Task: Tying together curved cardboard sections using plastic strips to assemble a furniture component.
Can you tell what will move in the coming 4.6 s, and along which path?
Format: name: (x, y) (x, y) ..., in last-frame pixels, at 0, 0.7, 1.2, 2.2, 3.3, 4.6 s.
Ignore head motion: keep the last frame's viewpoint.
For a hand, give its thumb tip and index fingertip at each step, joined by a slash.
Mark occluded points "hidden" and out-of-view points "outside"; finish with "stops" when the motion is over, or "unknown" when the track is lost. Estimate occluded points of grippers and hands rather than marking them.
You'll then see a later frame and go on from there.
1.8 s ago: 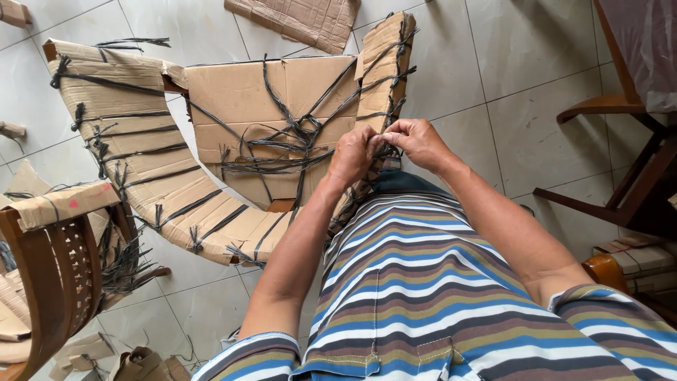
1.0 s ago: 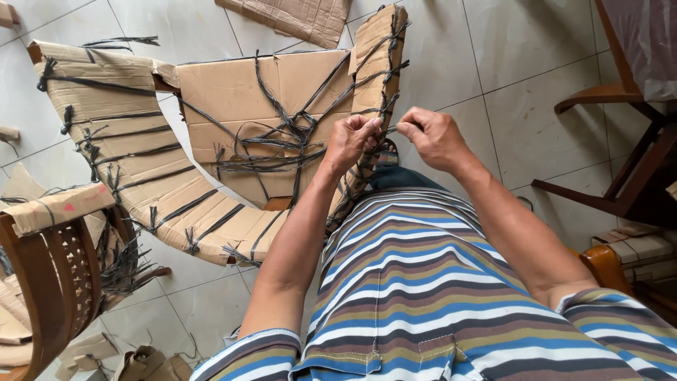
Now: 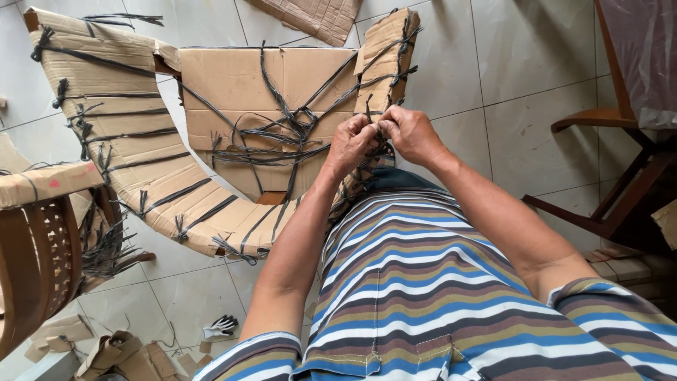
black plastic strip: (376, 123) (372, 115) (373, 120) (377, 134) (373, 141) hidden
left hand: (377, 128)/(378, 132) (376, 122)/(374, 120) (375, 134)/(365, 110) (376, 140)/(375, 135) (339, 197)/(333, 188) (279, 327)/(286, 321)
right hand: (381, 124)/(378, 127) (381, 129)/(379, 124) (379, 125)/(377, 125) (381, 130)/(378, 134) (450, 180)/(451, 183) (329, 244)/(338, 232)

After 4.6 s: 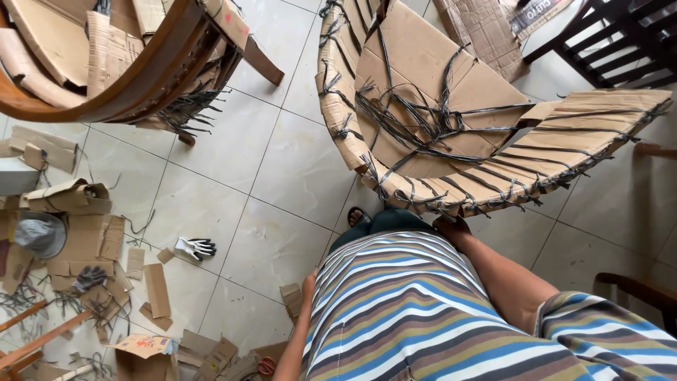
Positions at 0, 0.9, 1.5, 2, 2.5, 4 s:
black plastic strip: hidden hidden (401, 125) (397, 131) (415, 62) (381, 116)
left hand: (319, 274)/(322, 274) (339, 73)/(308, 56) (330, 75)/(309, 53) (334, 67)/(314, 51) (337, 64)/(317, 51) (355, 121)/(355, 131)
right hand: (431, 231)/(436, 227) (447, 218)/(449, 233) (442, 140)/(440, 139) (408, 153)/(411, 150) (425, 80)/(420, 85) (411, 129)/(402, 133)

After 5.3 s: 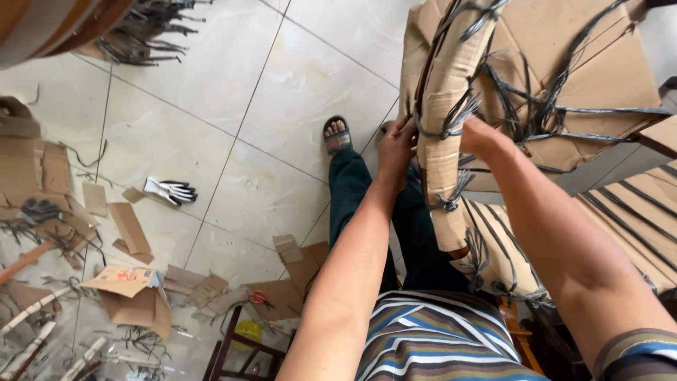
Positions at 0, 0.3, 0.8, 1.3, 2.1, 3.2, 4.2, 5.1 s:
black plastic strip: (416, 123) (409, 125) (407, 170) (473, 199) (463, 186) (481, 197) (435, 189) (443, 195)
left hand: (418, 118)/(413, 114) (391, 124)/(397, 127) (353, 178)/(366, 189) (480, 184)/(469, 188) (485, 150)/(485, 150) (474, 176)/(473, 179) (440, 148)/(432, 165) (436, 184)/(424, 178)
right hand: (433, 122)/(432, 125) (437, 128)/(437, 134) (506, 147)/(503, 159) (465, 173)/(469, 174) (465, 180)/(464, 183) (493, 181)/(489, 166) (444, 189)/(454, 177) (444, 183)/(438, 181)

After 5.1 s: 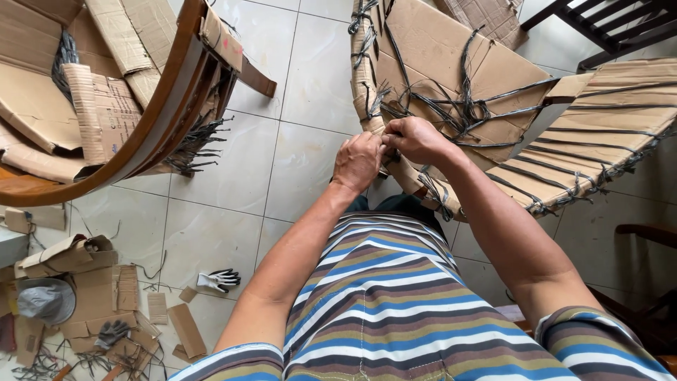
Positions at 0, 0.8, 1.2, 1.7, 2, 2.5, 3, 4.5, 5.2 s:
black plastic strip: (384, 146) (396, 132) (392, 121) (386, 126) (382, 128) (381, 127) (383, 136) (369, 121) (369, 121)
left hand: (384, 148)/(375, 147) (389, 125)/(391, 135) (392, 134)/(391, 132) (385, 126)/(385, 126) (381, 126)/(376, 119) (380, 136)/(371, 116) (376, 137)/(375, 119) (382, 114)/(353, 105) (377, 99)/(352, 94)
right hand: (383, 141)/(382, 144) (409, 124)/(412, 128) (397, 111)/(395, 118) (390, 124)/(388, 127) (385, 130)/(388, 127) (385, 128)/(384, 126) (385, 133)/(384, 131) (451, 118)/(447, 117) (428, 144)/(423, 143)

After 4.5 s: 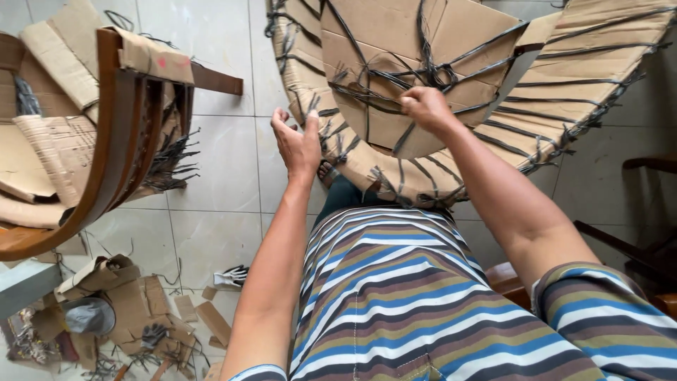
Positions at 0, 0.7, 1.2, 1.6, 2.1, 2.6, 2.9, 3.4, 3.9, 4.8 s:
black plastic strip: hidden (374, 96) (372, 95) (386, 66) (483, 77) (466, 73) (453, 95) (403, 129) (403, 127) (388, 151)
left hand: (317, 117)/(289, 111) (312, 100)/(286, 99) (312, 103)/(288, 100) (322, 96)/(279, 90) (430, 107)/(427, 122) (344, 110)/(350, 121) (360, 116)/(366, 128) (361, 140)/(365, 150) (331, 188)/(336, 192) (357, 148)/(363, 151)
right hand: (399, 100)/(396, 99) (392, 123)/(388, 122) (386, 110)/(385, 115) (443, 63)/(429, 71) (566, 40)/(560, 37) (617, 25)/(618, 14) (566, 40)/(579, 16) (442, 112)/(434, 124) (422, 103)/(422, 101) (374, 150)/(377, 152)

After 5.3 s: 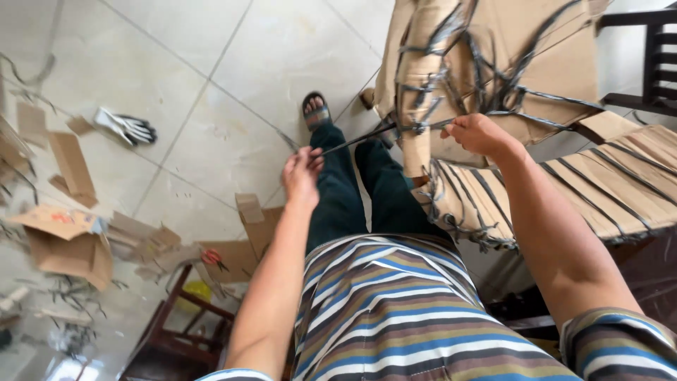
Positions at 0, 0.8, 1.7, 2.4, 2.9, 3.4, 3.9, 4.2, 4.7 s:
black plastic strip: (370, 134) (445, 166) (443, 168) (436, 168) (423, 172) (423, 162) (432, 164) (434, 170) (436, 162)
left hand: (308, 146)/(313, 146) (464, 161)/(457, 171) (457, 173)/(444, 184) (454, 151)/(444, 164) (424, 165)/(432, 155) (416, 164)/(422, 158) (429, 157)/(429, 154) (433, 164)/(437, 170) (436, 157)/(424, 170)
right hand: (448, 124)/(449, 135) (446, 157)/(449, 156) (430, 171)/(430, 173) (429, 167)/(424, 173) (430, 165)/(423, 172) (432, 162)/(425, 167) (436, 169)/(440, 173) (442, 168)/(446, 174) (444, 164)/(453, 150)

